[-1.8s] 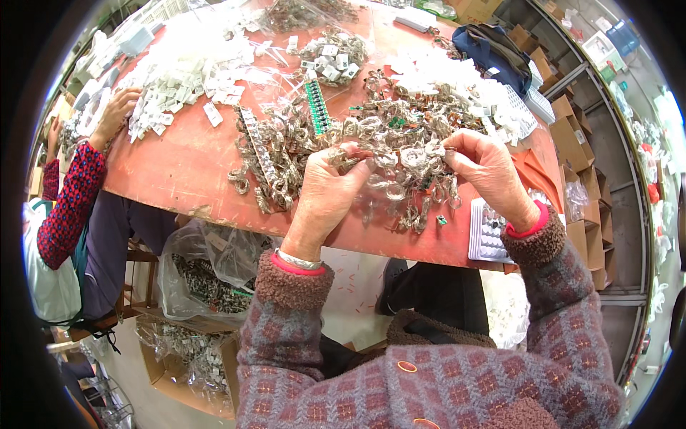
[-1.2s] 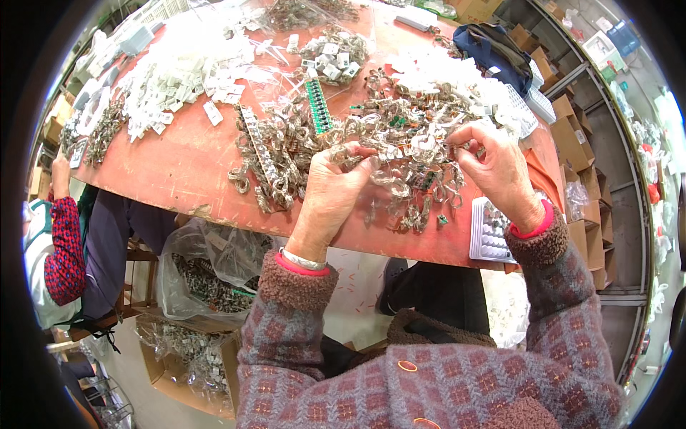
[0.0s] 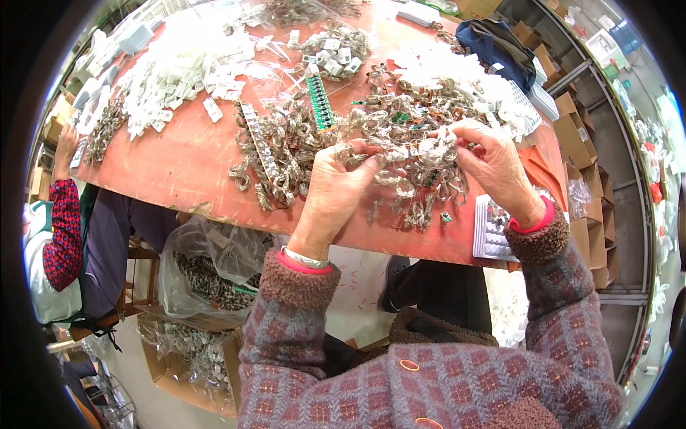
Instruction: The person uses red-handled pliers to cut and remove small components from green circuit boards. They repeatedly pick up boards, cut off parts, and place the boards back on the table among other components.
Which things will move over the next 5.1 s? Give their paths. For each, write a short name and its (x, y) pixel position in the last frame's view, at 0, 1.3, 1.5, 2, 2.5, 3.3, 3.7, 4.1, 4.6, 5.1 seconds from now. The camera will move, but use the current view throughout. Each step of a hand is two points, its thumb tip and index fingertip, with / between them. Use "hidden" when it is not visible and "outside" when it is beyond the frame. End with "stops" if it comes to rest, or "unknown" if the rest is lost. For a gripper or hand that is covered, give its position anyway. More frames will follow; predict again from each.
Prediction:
circuit board strip with coiled wires and small switches: (413, 150) (406, 142) (402, 144) (408, 150) (408, 153) (405, 151) (403, 154) (404, 155) (403, 159) (402, 162)
left hand: (388, 159)/(388, 148) (372, 150)/(375, 147) (373, 151)/(376, 148) (378, 156)/(383, 150) (380, 158)/(386, 151) (380, 158)/(384, 151) (382, 159)/(385, 153) (385, 154)/(384, 147) (384, 159)/(388, 152) (383, 163)/(388, 155)
right hand: (456, 150)/(446, 140) (457, 136)/(449, 130) (457, 136)/(444, 126) (441, 152)/(436, 150) (440, 156)/(437, 156) (444, 150)/(431, 141) (435, 158)/(425, 150) (436, 155)/(427, 152) (440, 155)/(428, 156) (438, 161)/(428, 162)

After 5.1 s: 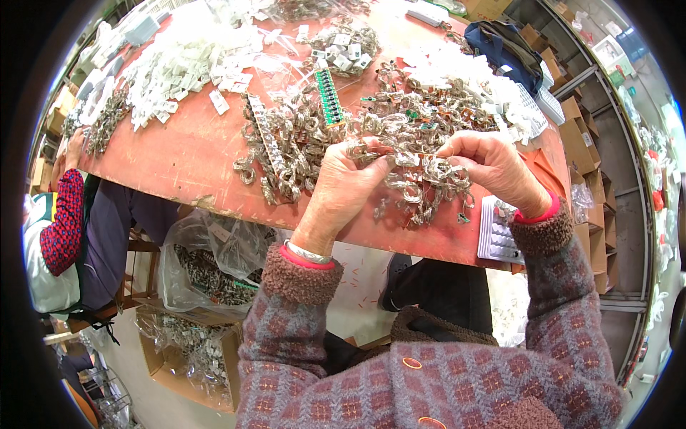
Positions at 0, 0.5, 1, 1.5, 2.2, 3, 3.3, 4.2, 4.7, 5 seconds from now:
right hand: (446, 160)/(436, 161) (438, 166)/(432, 160) (452, 150)/(445, 136) (440, 164)/(432, 157) (437, 162)/(434, 157) (438, 158)/(430, 143) (435, 160)/(430, 154) (441, 150)/(432, 133) (428, 161)/(430, 156) (428, 160)/(435, 159)

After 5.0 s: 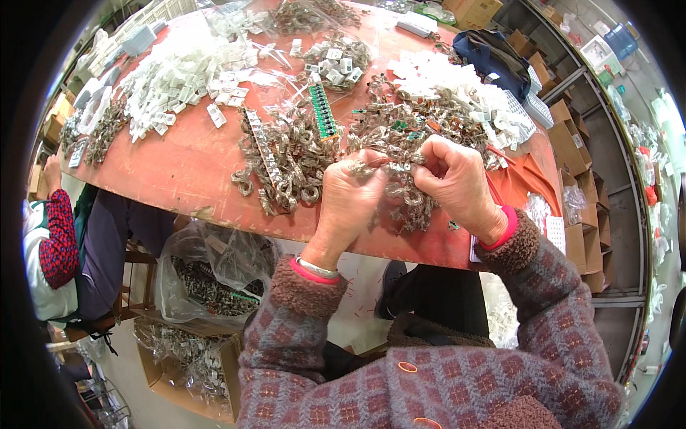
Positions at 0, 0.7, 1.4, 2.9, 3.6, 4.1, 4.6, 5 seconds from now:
circuit board strip with coiled wires and small switches: (400, 167) (399, 161) (393, 164) (393, 165) (391, 163) (394, 148) hidden hidden
left hand: (391, 170)/(394, 165) (388, 163)/(397, 156) (386, 166)/(388, 160) (385, 168)/(385, 166) (385, 168)/(388, 157) (381, 162)/(385, 141) (382, 163)/(378, 139) (376, 159)/(379, 134)
right hand: (419, 169)/(425, 168) (420, 158)/(424, 155) (416, 165)/(410, 150) (402, 171)/(408, 163) (402, 166)/(404, 155) (409, 142)/(407, 134) (391, 207)/(388, 161) (427, 130)/(424, 112)

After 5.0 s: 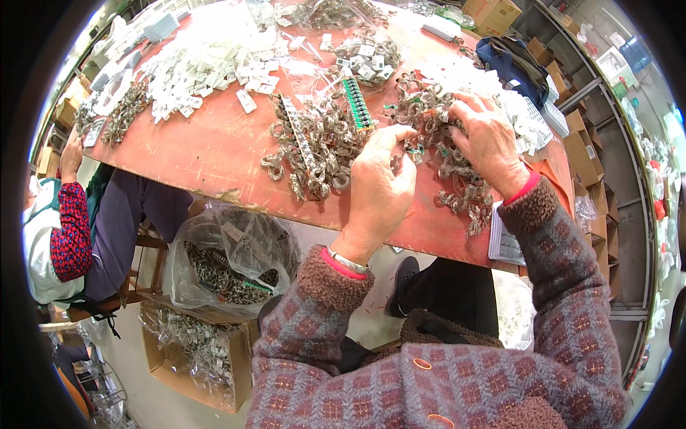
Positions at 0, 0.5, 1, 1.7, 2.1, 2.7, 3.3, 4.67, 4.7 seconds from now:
long green circuit board strip with wires: (357, 103) (354, 100) (397, 59) (416, 139) (411, 139) stops
red-handled pliers: (513, 161) (513, 161) (513, 161) (513, 161) (506, 166) (507, 166) (516, 128) (437, 160) (432, 162)
left hand: (406, 153)/(411, 129) (403, 164)/(411, 142) (408, 153)/(410, 148) (378, 134)/(373, 128) (367, 133)/(363, 127) (375, 132)/(367, 127) (381, 133)/(375, 126) (373, 134)/(373, 129) (374, 134)/(373, 128)
right hand: (454, 130)/(452, 112) (357, 115)/(364, 91) (430, 81)/(423, 68) (519, 140)/(516, 131) (522, 165)/(523, 152) (515, 160)/(514, 152) (536, 150)/(531, 144) (462, 149)/(417, 170) (460, 152)/(415, 174)

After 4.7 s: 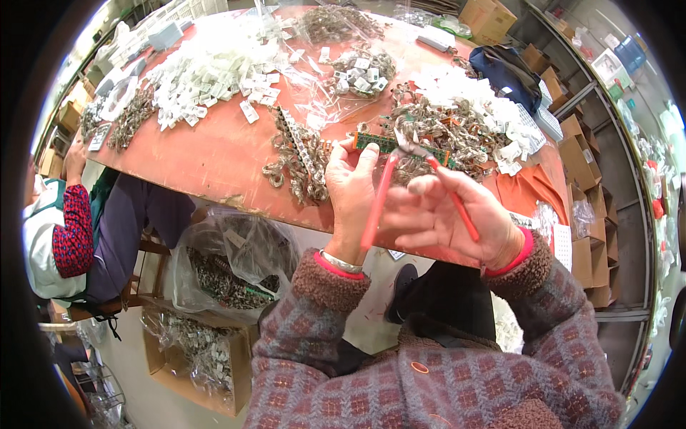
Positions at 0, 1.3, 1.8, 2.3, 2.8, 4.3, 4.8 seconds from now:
long green circuit board strip with wires: (402, 150) (434, 156) (446, 160) (446, 160) (446, 160) (400, 153) (396, 158)
red-handled pliers: (417, 165) (409, 174) (431, 190) (442, 223) (453, 233) (452, 249) (448, 256)
left hand: (369, 143)/(368, 137) (394, 153)/(389, 140) (395, 152)/(395, 145) (431, 208)/(442, 212) (446, 228)/(456, 231) (362, 137)/(350, 127) (359, 143)/(356, 141)
right hand: (448, 157)/(406, 179) (430, 185)/(418, 218) (456, 209)/(444, 248) (471, 252)/(450, 258) (463, 280)/(436, 259) (474, 294)/(457, 303) (480, 301)/(462, 295)

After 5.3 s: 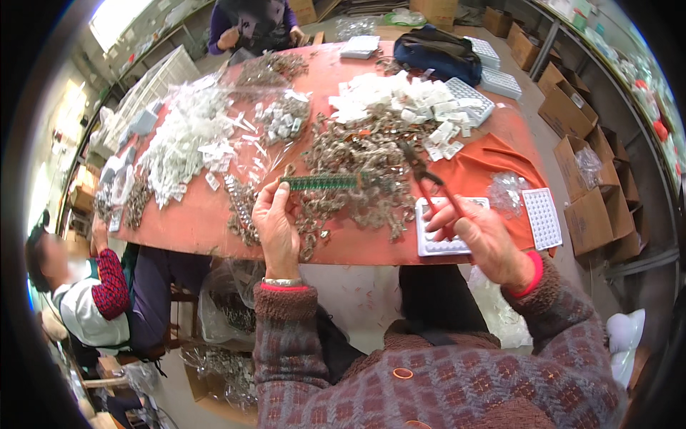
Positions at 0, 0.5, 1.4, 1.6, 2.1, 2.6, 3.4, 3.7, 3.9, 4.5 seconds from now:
long green circuit board strip with wires: (319, 183) (315, 178) (314, 179) (315, 179) (310, 179) (316, 180) (328, 216) (331, 222) (332, 225) (330, 231)
red-handled pliers: (424, 179) (395, 185) (396, 187) (393, 188) (388, 188) (391, 164) (362, 171) (367, 174) (370, 177) (380, 189)
left hand: (282, 183)/(281, 180) (277, 184)/(277, 182) (276, 184)/(277, 184) (276, 184)/(277, 183) (276, 185)/(280, 185) (285, 182)/(283, 177) (318, 191)/(316, 177) (325, 195)/(324, 182) (328, 199)/(329, 185) (335, 205)/(336, 191)
right hand: (455, 221)/(436, 229) (415, 204)/(423, 202) (416, 205)/(415, 205) (415, 206)/(415, 206) (413, 205)/(414, 216) (413, 184)/(414, 197) (391, 183)/(397, 186) (401, 183)/(407, 185) (404, 186)/(409, 185) (413, 185)/(426, 202)

